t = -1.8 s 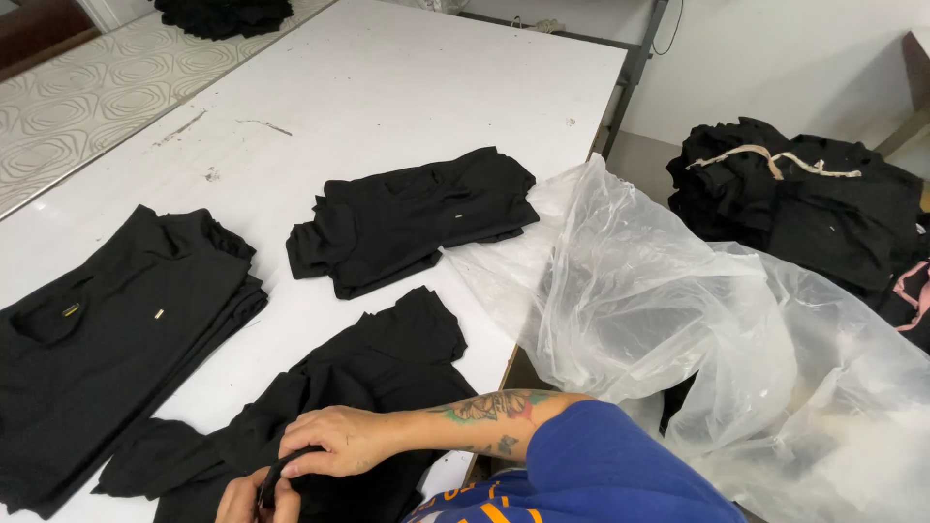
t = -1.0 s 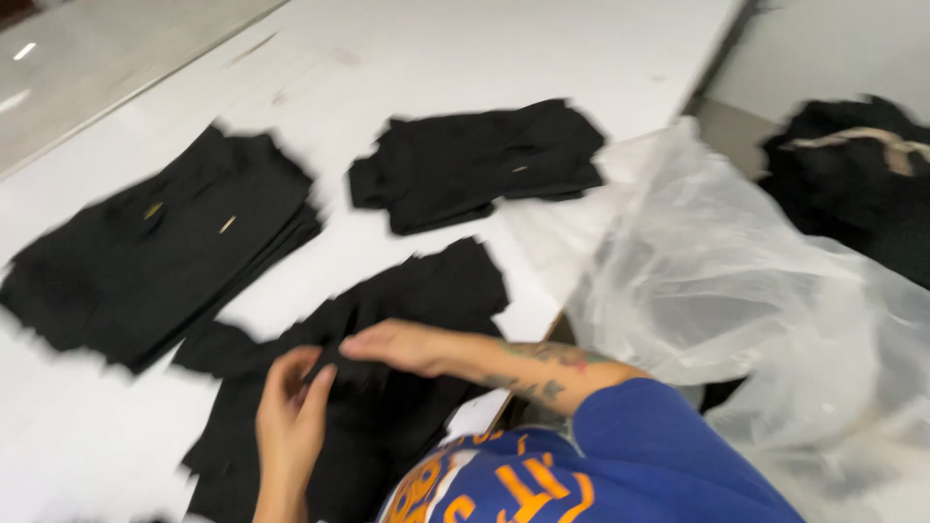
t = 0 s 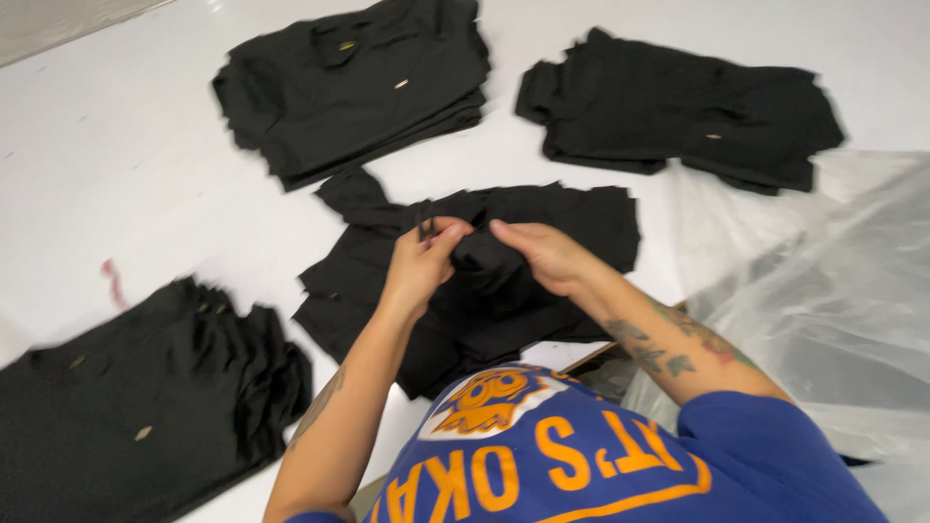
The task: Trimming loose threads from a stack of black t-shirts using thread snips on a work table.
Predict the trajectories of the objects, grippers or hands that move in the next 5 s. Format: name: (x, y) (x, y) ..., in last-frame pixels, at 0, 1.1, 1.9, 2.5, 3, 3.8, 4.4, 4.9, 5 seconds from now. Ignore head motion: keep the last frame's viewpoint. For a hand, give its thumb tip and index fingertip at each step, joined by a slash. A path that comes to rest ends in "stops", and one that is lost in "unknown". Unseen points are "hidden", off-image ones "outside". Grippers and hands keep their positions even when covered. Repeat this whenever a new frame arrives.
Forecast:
thread snips: (426, 227) (444, 246) (452, 244) (453, 255) (444, 254) (448, 253) (460, 255) (472, 257) (464, 252)
black t-shirt: (482, 283) (503, 267) (504, 270) (501, 280) (499, 279) (489, 282) stops
left hand: (457, 228)/(468, 227) (458, 241)/(472, 233) (476, 242)/(464, 221) (480, 249)/(469, 237) (471, 249)/(466, 249) (475, 245)/(468, 242) (469, 268)/(464, 236) (477, 276)/(466, 246) (472, 271)/(461, 241)

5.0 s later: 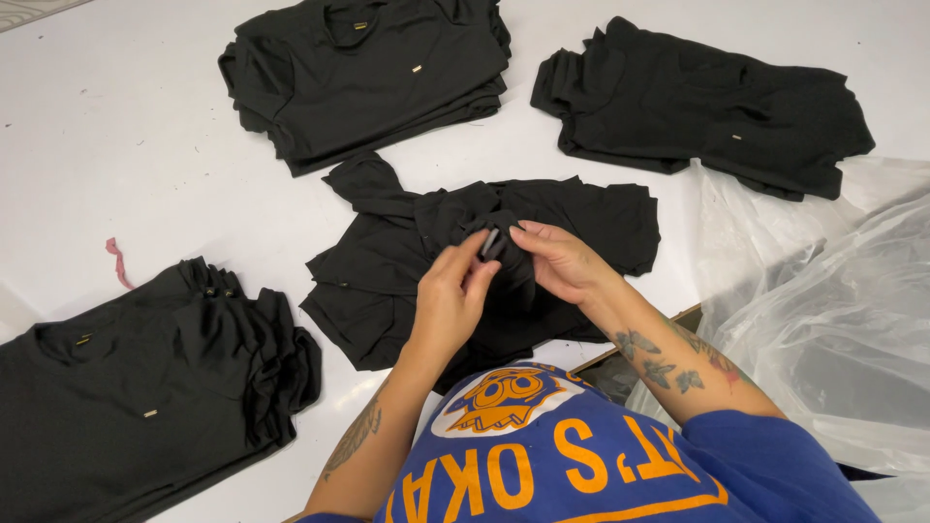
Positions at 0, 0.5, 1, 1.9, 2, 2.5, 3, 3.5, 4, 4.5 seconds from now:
thread snips: (488, 244) (459, 214) (450, 195) (455, 207) (454, 207) (456, 226) (471, 255) (485, 257) (476, 257) (472, 258)
left hand: (495, 265)/(485, 233) (485, 225)/(483, 221) (475, 205)/(479, 216) (490, 230)/(488, 229) (490, 230)/(489, 229) (485, 223)/(472, 203) (494, 239)/(495, 230) (491, 245)/(495, 239) (491, 242)/(498, 234) (490, 242)/(494, 241)
right hand: (512, 231)/(494, 234) (502, 245)/(499, 238) (520, 200)/(509, 220) (511, 234)/(503, 236) (512, 233)/(503, 235) (522, 220)/(513, 231) (516, 228)/(521, 233) (510, 236)/(509, 240) (512, 230)/(513, 232) (510, 232)/(505, 235)

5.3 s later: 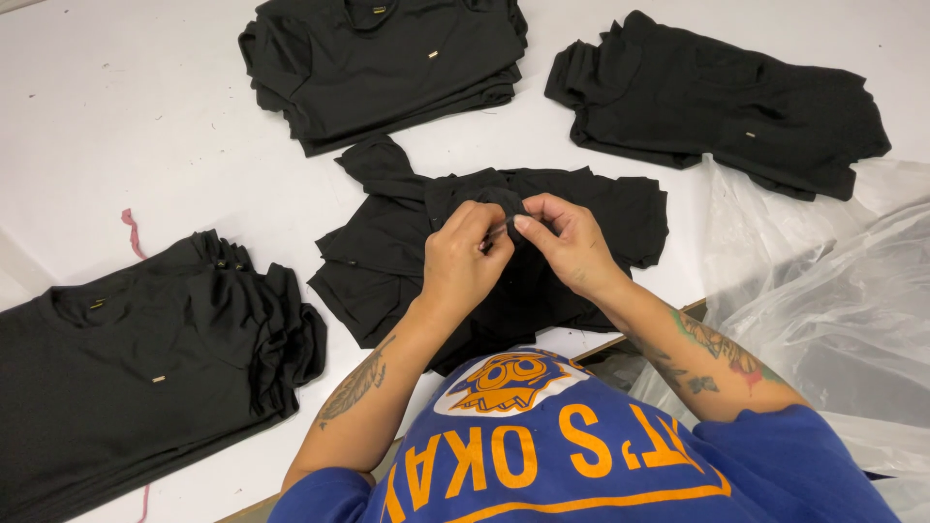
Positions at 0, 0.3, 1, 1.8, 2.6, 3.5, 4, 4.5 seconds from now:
thread snips: (490, 238) (479, 236) (503, 226) (465, 221) (356, 245) (375, 199) outside outside
black t-shirt: (516, 273) (518, 273) (514, 272) (511, 267) (496, 239) (497, 231) outside (799, 2)
left hand: (497, 227)/(501, 223) (496, 222)/(499, 223) (501, 237)/(497, 215) (489, 231)/(471, 184) (379, 242)/(355, 228) (381, 204)/(376, 205) outside (596, 34)/(587, 11)
right hand: (517, 218)/(516, 220) (517, 215)/(508, 215) (525, 213)/(515, 217) (522, 211)/(509, 217) (626, 194)/(659, 214) (509, 237)/(502, 236) outside (867, 122)/(863, 113)

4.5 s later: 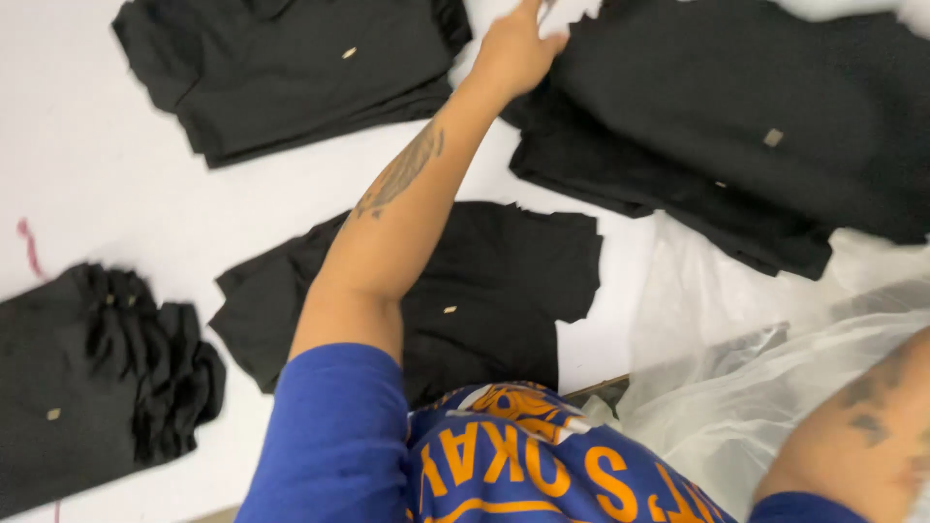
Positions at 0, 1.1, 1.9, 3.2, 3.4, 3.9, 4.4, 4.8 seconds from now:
thread snips: (543, 9) (319, 237) (339, 349) (331, 372) (336, 370) stops
black t-shirt: (748, 109) (642, 211) stops
black t-shirt: (450, 298) (326, 368) (274, 452) (213, 506) (220, 501) (218, 505) stops
left hand: (538, 59)/(531, 27) (326, 240)/(332, 233) (364, 346)/(369, 333) (323, 378)/(332, 354) (328, 378)/(339, 352) stops
right hand: (851, 213)/(851, 197) (431, 282)/(431, 237) (385, 345)/(387, 320) (356, 372)/(349, 363) (357, 373)/(350, 363) (351, 376)/(343, 367) stops

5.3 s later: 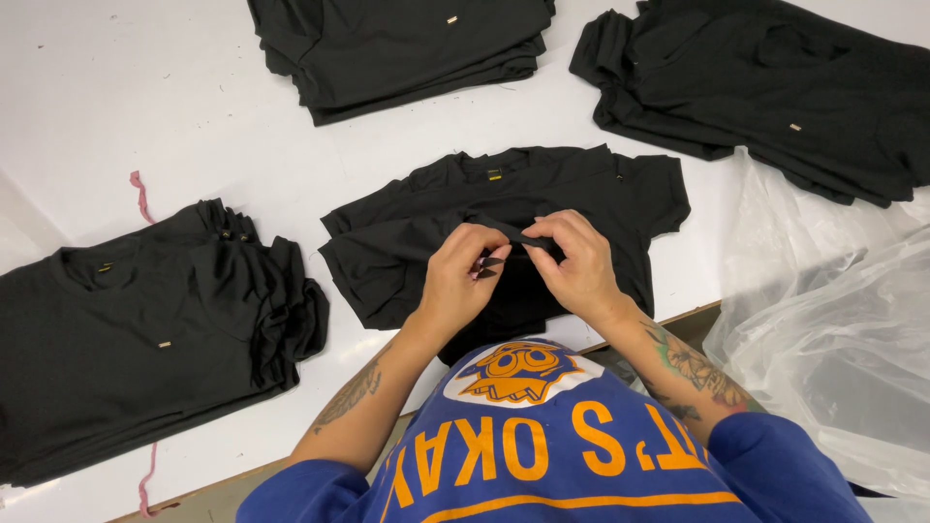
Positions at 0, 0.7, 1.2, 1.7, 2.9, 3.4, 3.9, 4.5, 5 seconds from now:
thread snips: (485, 266) (488, 264) (492, 263) (484, 258) (426, 314) outside (160, 239) (287, 226) (463, 189)
black t-shirt: (509, 283) (510, 281) (513, 284) (514, 283) (516, 253) (381, 229) (157, 288) (116, 367) (116, 367)
black t-shirt: (559, 183) (559, 183) (559, 183) (559, 183) (559, 183) (559, 183) (559, 183) (468, 253) (498, 235)
left hand: (507, 248)/(507, 235) (507, 245)/(509, 237) (504, 249)/(505, 243) (497, 247)/(501, 240) (425, 327)/(418, 314) (41, 237)/(37, 261) outside (302, 217)/(297, 206) (458, 197)/(451, 173)
right hand: (529, 239)/(527, 234) (532, 244)/(540, 204) (523, 252)/(526, 213) (533, 242)/(538, 204) (598, 265)/(599, 222) unknown

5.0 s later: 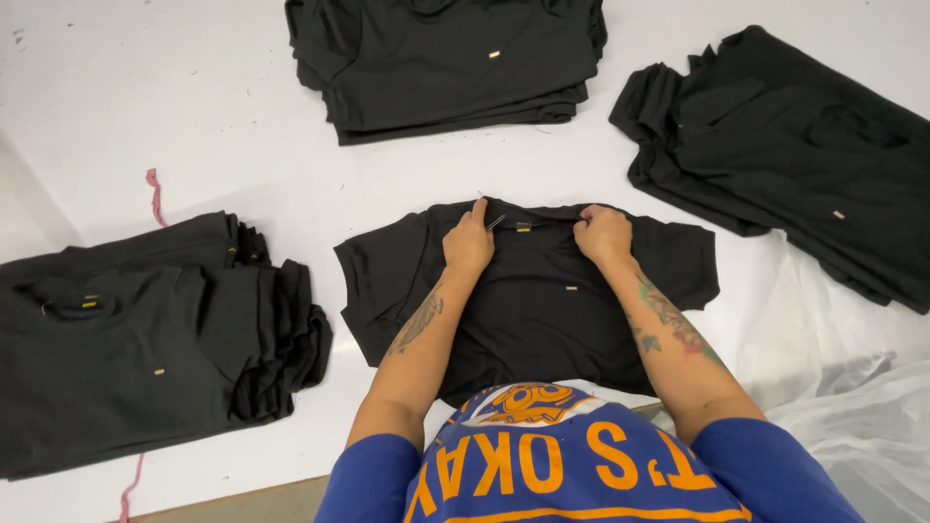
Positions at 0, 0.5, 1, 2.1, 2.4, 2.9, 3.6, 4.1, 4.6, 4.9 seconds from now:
thread snips: (493, 224) (444, 203) (433, 231) (500, 316) (497, 328) (506, 333) (524, 323) stops
black t-shirt: (530, 298) (506, 311) (499, 344) (513, 393) (518, 405) (518, 406) (517, 413) stops
left hand: (487, 232)/(482, 205) (462, 211)/(462, 207) (453, 238)/(454, 235) (530, 312)/(532, 304) (533, 320)/(535, 309) (528, 323)/(535, 311) (508, 331)/(528, 307) (510, 330)/(529, 307) (506, 332)/(524, 312) (504, 333)/(522, 309)
right hand: (581, 224)/(580, 216) (584, 255)/(570, 247) (580, 288)/(558, 277) (544, 310)/(544, 301) (547, 313)/(543, 307) (540, 321)/(539, 313) (542, 321)/(540, 312) (542, 321)/(538, 313) stops

